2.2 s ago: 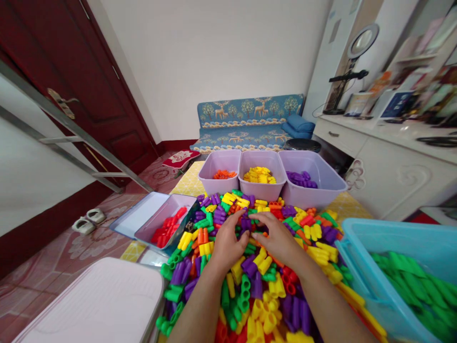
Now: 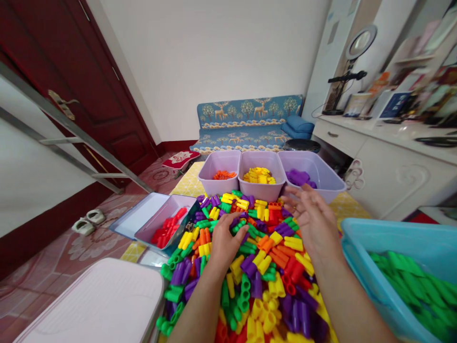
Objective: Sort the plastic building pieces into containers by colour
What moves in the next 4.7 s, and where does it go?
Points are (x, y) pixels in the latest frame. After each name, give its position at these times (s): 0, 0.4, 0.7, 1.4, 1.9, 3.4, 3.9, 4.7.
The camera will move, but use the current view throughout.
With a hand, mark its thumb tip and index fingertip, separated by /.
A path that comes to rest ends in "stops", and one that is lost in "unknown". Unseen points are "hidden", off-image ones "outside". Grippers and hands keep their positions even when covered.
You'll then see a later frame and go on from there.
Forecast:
green building piece: (239, 226) (247, 223) (247, 219) (281, 197) hidden hidden hidden hidden
green building piece: hidden hidden hidden hidden hidden (256, 231) (251, 220) (315, 189)
left hand: (245, 226)/(243, 214) (248, 230)/(247, 211) (245, 224)/(248, 215) (246, 223)/(249, 221) (246, 222)/(249, 223) (237, 218)/(243, 207) (245, 224)/(237, 203) (241, 239)/(245, 214)
right hand: (294, 198)/(291, 191) (261, 219)/(258, 211) (250, 228)/(246, 217) (279, 202)/(281, 197) (439, 223)/(416, 186) (252, 238)/(246, 209) (252, 225)/(248, 211) (309, 195)/(313, 192)

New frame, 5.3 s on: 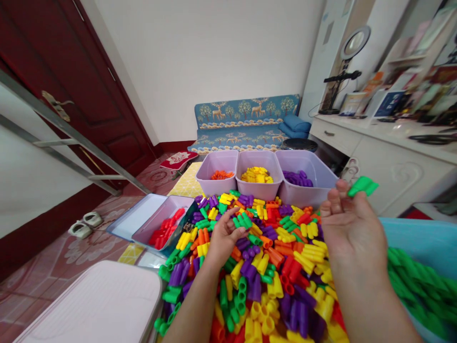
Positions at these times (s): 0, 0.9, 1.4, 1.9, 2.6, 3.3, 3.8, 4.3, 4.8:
green building piece: (242, 221) (248, 223) (343, 178) hidden hidden hidden hidden hidden hidden
right hand: (355, 190)/(353, 192) (250, 227)/(246, 220) (340, 187)/(348, 188) unknown

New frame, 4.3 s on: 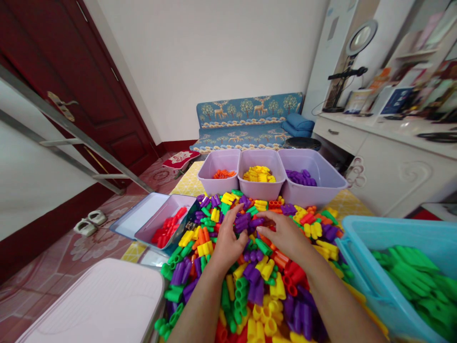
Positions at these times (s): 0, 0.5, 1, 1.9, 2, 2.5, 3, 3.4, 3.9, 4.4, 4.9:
bunch of purple building pieces: (245, 223) (247, 221) (246, 219) (242, 218) (243, 219) (250, 219) (296, 171) hidden hidden hidden hidden
purple building piece: hidden hidden hidden hidden hidden hidden (256, 232) (256, 232) (255, 229) (252, 226) (251, 218)
left hand: (244, 232)/(244, 205) (246, 230)/(243, 204) (246, 222)/(244, 211) (241, 217)/(243, 218) (242, 218)/(245, 218) (246, 221)/(253, 226) (246, 221)/(250, 223) (244, 226)/(248, 222) (240, 239)/(250, 224) (241, 235)/(248, 220) (239, 218)/(234, 211)
right hand: (260, 228)/(255, 217) (257, 227)/(249, 215) (254, 224)/(250, 219) (258, 227)/(248, 218) (255, 228)/(247, 216) (254, 223)/(250, 218) (290, 195)/(291, 182) (261, 233)/(258, 221) (262, 235)/(256, 226) (260, 233)/(257, 228) (261, 221)/(260, 219)

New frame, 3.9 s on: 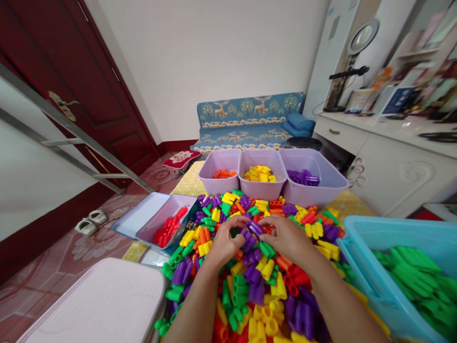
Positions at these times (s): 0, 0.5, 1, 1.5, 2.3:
purple building piece: (256, 229) (253, 226) (252, 218) (268, 208) hidden
left hand: (241, 239)/(251, 223) (242, 235)/(249, 220) (240, 218)/(235, 210) (251, 230)/(252, 225) (257, 242)/(256, 223)
right hand: (263, 235)/(257, 226) (261, 233)/(258, 227) (262, 221)/(261, 219) (272, 210)/(270, 202) (306, 193)/(304, 189)

